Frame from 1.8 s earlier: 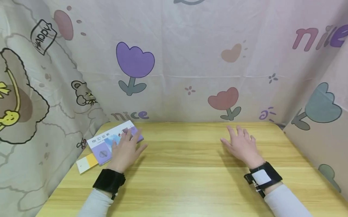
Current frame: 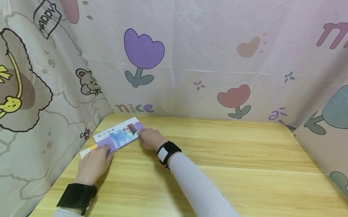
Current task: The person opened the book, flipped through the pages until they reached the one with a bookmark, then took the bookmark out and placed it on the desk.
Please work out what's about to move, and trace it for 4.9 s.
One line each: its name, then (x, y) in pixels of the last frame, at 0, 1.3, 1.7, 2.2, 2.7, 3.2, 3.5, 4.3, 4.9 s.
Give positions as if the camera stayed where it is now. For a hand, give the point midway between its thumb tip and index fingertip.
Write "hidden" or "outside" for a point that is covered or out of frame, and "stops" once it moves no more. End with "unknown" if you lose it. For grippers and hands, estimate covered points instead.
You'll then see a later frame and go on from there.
purple and white paperback book: (120, 136) (130, 142) (140, 148) (154, 155) (167, 164) (171, 166) (175, 166) (185, 165) (191, 164)
left hand: (106, 156) (110, 159) (115, 161) (128, 164) (140, 170) (146, 171) (150, 169) (157, 168) (166, 157)
right hand: (136, 140) (145, 149) (152, 162) (161, 174) (174, 187) (177, 189) (190, 166) (203, 167) (208, 174)

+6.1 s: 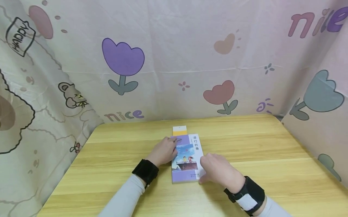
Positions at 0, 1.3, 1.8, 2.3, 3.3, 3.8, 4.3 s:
left hand: (173, 147) (174, 146) (175, 167) (175, 177) stops
right hand: (200, 179) (202, 176) (205, 173) (205, 163) (202, 162) stops

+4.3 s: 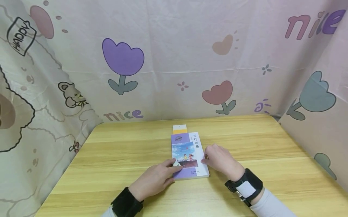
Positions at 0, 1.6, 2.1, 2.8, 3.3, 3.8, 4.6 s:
left hand: (176, 176) (176, 176) (175, 172) (174, 163) (171, 158) (171, 154) (170, 150)
right hand: (201, 163) (203, 156) (201, 152) (191, 154) (184, 155) (180, 158) (176, 164)

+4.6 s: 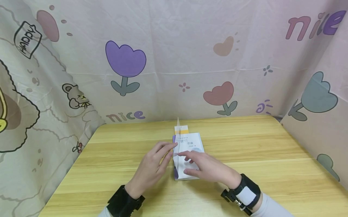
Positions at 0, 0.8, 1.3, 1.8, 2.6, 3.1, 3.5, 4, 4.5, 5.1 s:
purple and white paperback book: (188, 155) (187, 154) (185, 154) (183, 154) (180, 153) (180, 154) stops
left hand: (171, 150) (168, 150) (164, 151) (160, 154) (159, 154) (159, 153) (159, 155) (158, 158) (158, 160) (158, 164)
right hand: (178, 165) (177, 168) (176, 169) (176, 171) (184, 167) (191, 164) (195, 162) (200, 160) (202, 162) (204, 165)

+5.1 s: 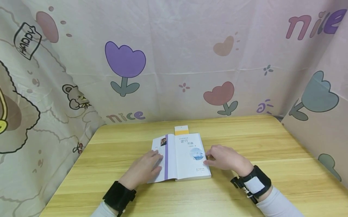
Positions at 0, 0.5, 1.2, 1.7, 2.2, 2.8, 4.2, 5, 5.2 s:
right hand: (204, 165) (204, 165) (202, 163) (202, 162) (202, 160) (199, 151) (202, 155) (204, 154) (204, 153)

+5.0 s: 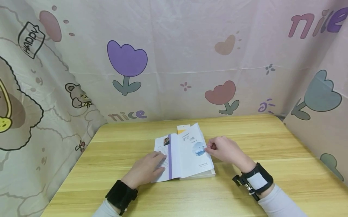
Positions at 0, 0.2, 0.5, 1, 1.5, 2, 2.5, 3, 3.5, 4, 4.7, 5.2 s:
left hand: (162, 165) (162, 164) (162, 163) (161, 163) (159, 165) (155, 168) (154, 169) (155, 168) (155, 169) (155, 172) stops

